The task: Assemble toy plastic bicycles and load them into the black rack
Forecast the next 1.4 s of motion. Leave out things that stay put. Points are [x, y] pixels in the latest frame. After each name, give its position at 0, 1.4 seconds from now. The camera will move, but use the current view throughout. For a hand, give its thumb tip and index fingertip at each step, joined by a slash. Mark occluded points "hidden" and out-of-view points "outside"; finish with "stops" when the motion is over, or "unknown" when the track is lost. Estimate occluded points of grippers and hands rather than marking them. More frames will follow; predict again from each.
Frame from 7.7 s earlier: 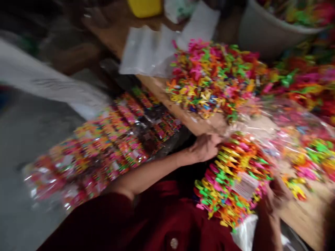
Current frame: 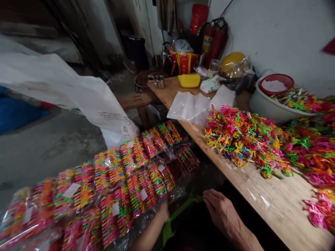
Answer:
left hand: [180, 183]/[177, 179] [233, 91]/[231, 94]
right hand: [207, 198]/[202, 203] [271, 214]/[261, 209]

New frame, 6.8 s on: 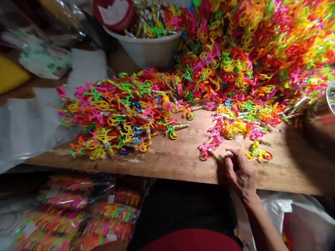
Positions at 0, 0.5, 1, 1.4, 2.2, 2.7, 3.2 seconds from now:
green toy bicycle with pink and yellow wheels: [171, 130] [171, 130] [171, 130] [171, 130] [177, 145] [185, 151] [188, 157]
pink toy bicycle: [209, 147] [207, 151] [203, 151] stops
small candy tube: [229, 153] [203, 148] [201, 142] [200, 137] [216, 150] [217, 159] hidden
right hand: [226, 158]/[226, 151] [205, 148]/[199, 146] [188, 130]/[187, 132] [199, 139]/[198, 137] [212, 152]/[208, 144] [211, 150]/[208, 147] [195, 161]/[194, 156]

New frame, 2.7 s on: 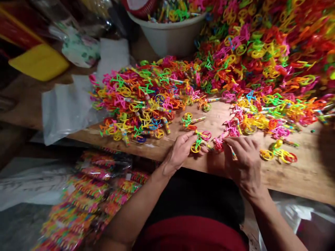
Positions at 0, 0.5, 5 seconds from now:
green toy bicycle with pink and yellow wheels: [200, 142] [203, 147] [211, 134]
left hand: [204, 135]/[205, 136] [202, 141]/[208, 137] [254, 196]/[263, 190]
right hand: [228, 143]/[225, 140] [209, 153]/[208, 147] outside

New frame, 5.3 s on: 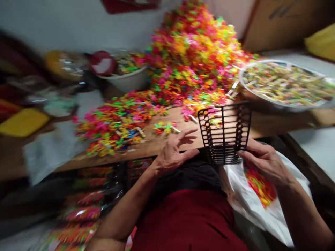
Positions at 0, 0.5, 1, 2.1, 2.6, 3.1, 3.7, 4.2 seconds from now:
black plastic rack: [225, 132] [156, 157] [150, 159] [172, 134] [172, 135] [169, 134] [167, 135] [170, 135]
green toy bicycle with pink and yellow wheels: [168, 128] [168, 128] [168, 128] [178, 128] [163, 137] [161, 140] [153, 147] [152, 148]
left hand: [199, 150]/[200, 133] [152, 167]/[155, 162] [149, 169]/[150, 164] [155, 146]/[156, 142] [155, 148]/[154, 141] [155, 149]/[152, 140] [151, 152]/[150, 142] [151, 149]/[152, 145]
right hand: [237, 154]/[229, 148] [179, 135]/[170, 128] [172, 132]/[173, 127] [173, 135]/[173, 134] [157, 144]/[157, 141] [157, 147]/[156, 148] [155, 146]/[150, 147] [154, 146]/[150, 147]

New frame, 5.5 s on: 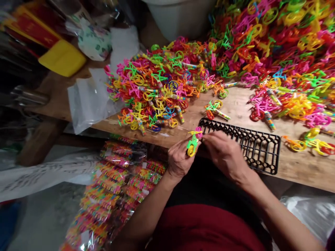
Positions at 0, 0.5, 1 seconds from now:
black plastic rack: [239, 145] [229, 138] [235, 143]
green toy bicycle with pink and yellow wheels: [194, 142] [193, 143] [194, 129]
green toy bicycle with red and yellow wheels: [212, 109] [212, 109] [232, 114]
left hand: [199, 144]/[198, 140] [195, 161]/[191, 127] [195, 131]/[199, 120]
right hand: [209, 140]/[201, 140] [223, 115]/[221, 118] [224, 125]/[224, 124]

